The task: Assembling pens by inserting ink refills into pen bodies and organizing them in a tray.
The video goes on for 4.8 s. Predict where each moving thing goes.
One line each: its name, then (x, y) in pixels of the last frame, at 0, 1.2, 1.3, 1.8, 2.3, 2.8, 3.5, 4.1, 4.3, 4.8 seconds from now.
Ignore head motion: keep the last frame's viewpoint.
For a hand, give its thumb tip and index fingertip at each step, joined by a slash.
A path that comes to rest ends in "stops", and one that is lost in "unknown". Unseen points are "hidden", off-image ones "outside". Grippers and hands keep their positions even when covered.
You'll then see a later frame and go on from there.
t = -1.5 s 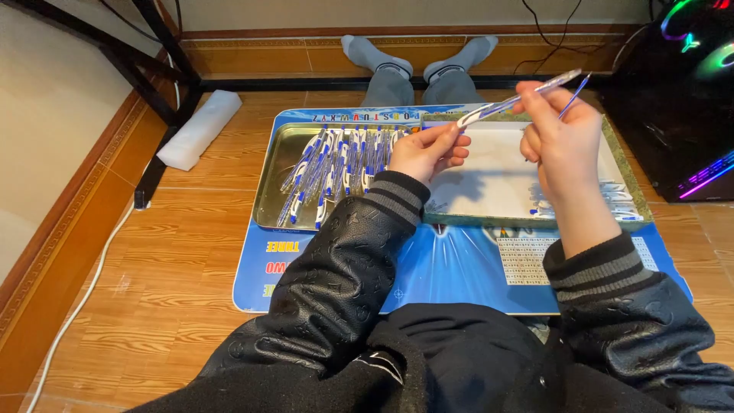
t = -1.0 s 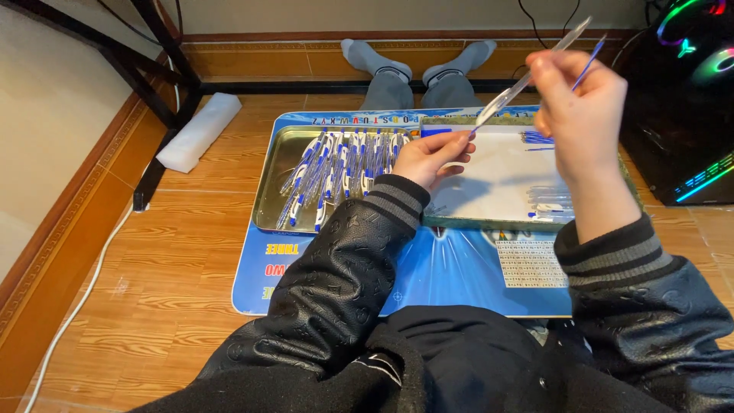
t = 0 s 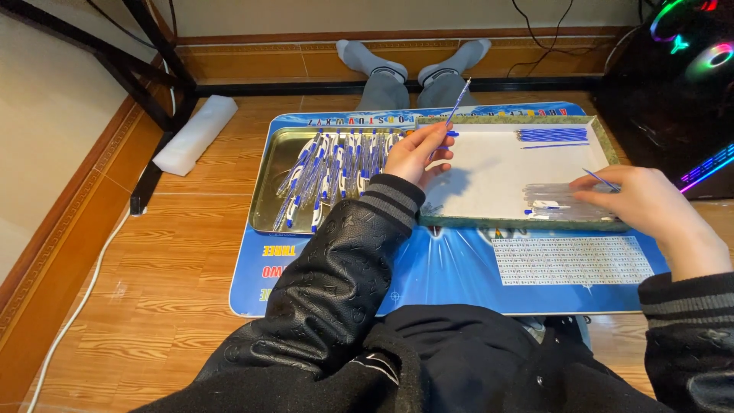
blue ink refill: (603, 181) (547, 102) (549, 101) (486, 152) (440, 189) (441, 189) (441, 188) (511, 108) (541, 92) (560, 126)
blue ink refill: (455, 108) (486, 124) (486, 123) (411, 96) (407, 97) (410, 98) (411, 97) (466, 141) (492, 138) (542, 134)
left hand: (440, 128)/(449, 127) (470, 145)/(468, 139) (471, 146)/(468, 139) (410, 116)/(407, 116) (403, 117)/(402, 118) (406, 118)/(405, 117) (407, 118)/(406, 118) (465, 147)/(462, 140) (453, 143)/(458, 134) (448, 140)/(458, 138)
right hand: (578, 201)/(585, 193) (507, 98)/(501, 93) (505, 99)/(496, 96) (445, 171)/(443, 166) (432, 204)/(429, 208) (432, 212)/(429, 209) (431, 210)/(429, 207) (475, 114)/(470, 109) (517, 96)/(518, 90) (556, 133)/(564, 125)

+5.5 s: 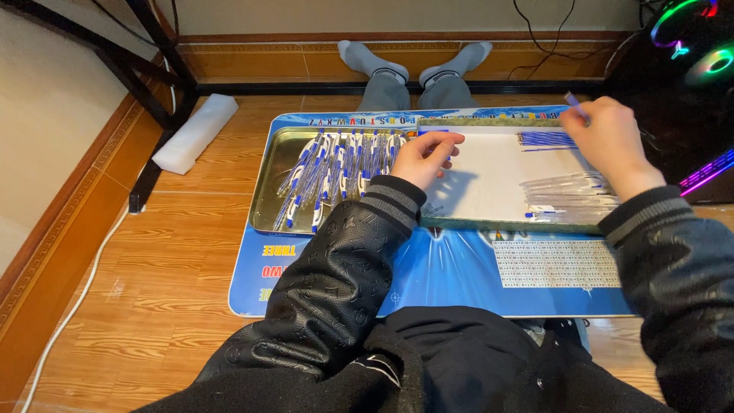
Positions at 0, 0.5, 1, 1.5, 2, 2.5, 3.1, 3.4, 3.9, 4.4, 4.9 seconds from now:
blue ink refill: (577, 108) (518, 157) (518, 163) (529, 164) (540, 152) (541, 151) (521, 129) (503, 139) (498, 137) (501, 136) (508, 131)
clear pen barrel with white clip: hidden hidden hidden hidden hidden hidden (444, 112) (445, 135) (456, 142) stops
blue pen plunger: hidden hidden hidden hidden hidden hidden hidden (422, 143) (427, 111) (432, 104) (437, 105)
left hand: (450, 142)/(460, 139) (423, 132)/(434, 122) (377, 152)/(366, 141) (376, 163)/(368, 158) (377, 165)/(364, 152) (375, 166)/(367, 162) (428, 130)/(434, 121) (456, 140)/(456, 119) (452, 136)/(450, 115) stops
right hand: (567, 119)/(576, 116) (524, 135)/(500, 154) (517, 147)/(503, 167) (530, 144)/(511, 164) (545, 132)/(519, 150) (546, 131)/(519, 148) (519, 119)/(492, 122) (491, 130)/(471, 128) (493, 130)/(468, 130) (500, 126)/(474, 124) (506, 123)/(477, 124)

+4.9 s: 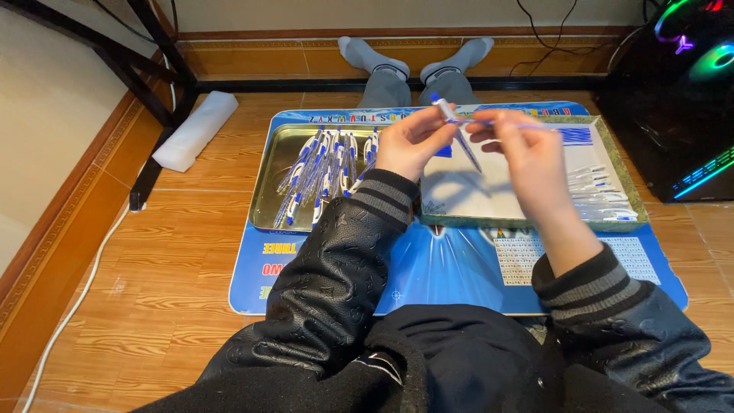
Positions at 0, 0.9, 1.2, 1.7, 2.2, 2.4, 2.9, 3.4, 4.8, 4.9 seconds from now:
blue ink refill: (507, 125) (551, 94) (592, 68) (477, 95) (454, 96) (453, 96) (447, 117) (465, 100) (577, 72) (618, 48)
clear pen barrel with white clip: (458, 133) (466, 156) (466, 166) (467, 167) (468, 167) (468, 168) (468, 168) (458, 134) (525, 75) (558, 51)
blue pen plunger: (435, 99) (499, 115) (526, 86) hidden hidden hidden hidden hidden hidden hidden
left hand: (455, 128)/(448, 107) (477, 155)/(476, 132) (472, 154)/(487, 147) (477, 152)/(484, 145) (479, 156)/(486, 146) (478, 155)/(483, 146) (478, 154)/(484, 147) (462, 130)/(457, 118) (450, 129)/(462, 129) (446, 124)/(460, 125)
right hand: (505, 117)/(475, 118) (507, 97)/(490, 94) (555, 58)/(528, 68) (470, 109)/(469, 105) (454, 111)/(453, 108) (448, 109)/(451, 109) (447, 125)/(447, 123) (448, 123)/(453, 128) (527, 78)/(517, 74) (565, 49)/(554, 45)

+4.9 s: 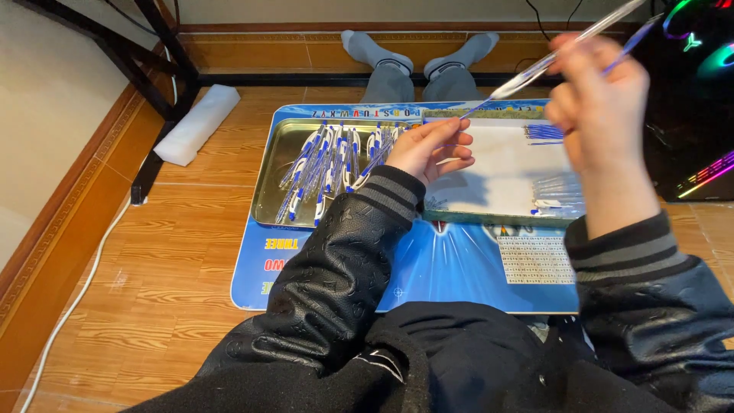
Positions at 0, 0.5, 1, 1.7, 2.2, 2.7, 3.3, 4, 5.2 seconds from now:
blue ink refill: (628, 46) (624, 120) (623, 149) (605, 179) (605, 178) (593, 84) (572, 67) (441, 186) (542, 83)
clear pen barrel with white clip: (568, 48) (592, 112) (596, 153) (579, 180) (576, 181) hidden hidden hidden hidden
blue ink refill: (477, 108) (483, 86) (481, 83) (479, 81) (480, 81) (498, 92) (441, 70) (428, 70) (499, 93)
left hand: (451, 122)/(465, 123) (435, 115)/(451, 119) (432, 112)/(449, 116) (431, 111)/(448, 115) (431, 112)/(448, 115) (448, 123)/(460, 122) (410, 111)/(419, 109) (404, 109)/(408, 110) (463, 135)/(465, 136)
right hand: (574, 46)/(563, 43) (594, 128)/(599, 107) (593, 163)/(603, 154) (589, 196)/(594, 191) (586, 194)/(594, 190) (554, 90)/(535, 77) (523, 80)/(518, 73) (431, 208)/(432, 201) (501, 86)/(494, 80)

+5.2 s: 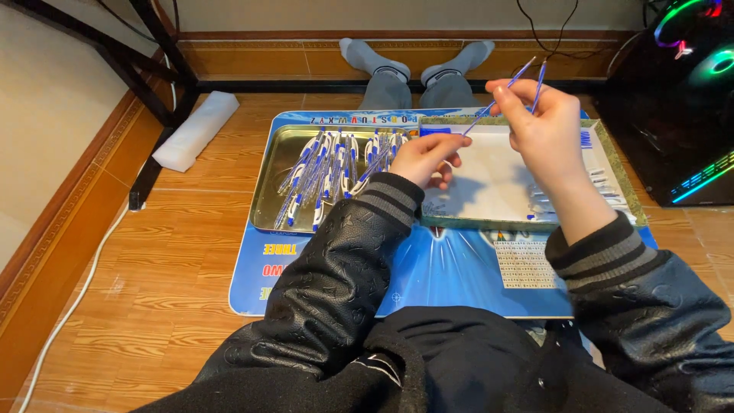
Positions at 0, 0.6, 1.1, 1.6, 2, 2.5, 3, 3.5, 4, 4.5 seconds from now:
blue ink refill: (538, 89) (549, 120) (560, 119) (557, 136) (561, 136) (550, 155) (562, 159) (568, 156) (577, 156) (604, 138)
blue ink refill: (497, 99) (544, 136) hidden hidden hidden hidden hidden hidden hidden hidden
left hand: (461, 140)/(464, 141) (459, 153)/(471, 151) (461, 151)/(473, 152) (461, 152)/(472, 153) (461, 151)/(473, 153) (402, 132)/(411, 115) (345, 133)/(344, 123) (349, 147)/(336, 139) (329, 153)/(321, 133) (349, 108)/(343, 96)
right hand: (498, 92)/(491, 87) (550, 126)/(555, 119) (554, 134)/(564, 128) (544, 150)/(554, 148) (548, 148)/(559, 147) (542, 157)/(548, 154) (555, 171)/(571, 182) (558, 167)/(575, 176) (569, 158)/(581, 163) (594, 137)/(600, 144)

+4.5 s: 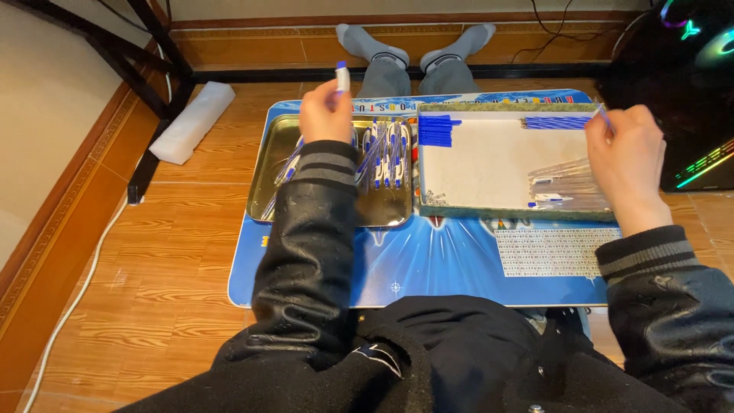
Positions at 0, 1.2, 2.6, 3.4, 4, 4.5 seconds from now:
blue ink refill: (607, 123) (513, 117) (594, 46) (458, 98) (485, 96) (585, 116)
clear pen barrel with white clip: (343, 92) (463, 130) (458, 148) (457, 144) (449, 133) (488, 113)
blue pen plunger: (342, 65) (458, 79) (512, 57) hidden hidden hidden
left hand: (345, 97)/(338, 86) (469, 119)/(461, 109) (461, 123)/(477, 129) (465, 119)/(473, 129) (441, 110)/(449, 107) (429, 107)/(437, 107)
right hand: (597, 121)/(603, 129) (514, 100)/(482, 109) (538, 54)/(536, 49) (457, 117)/(452, 113) (456, 107)/(457, 120) (518, 117)/(514, 107)

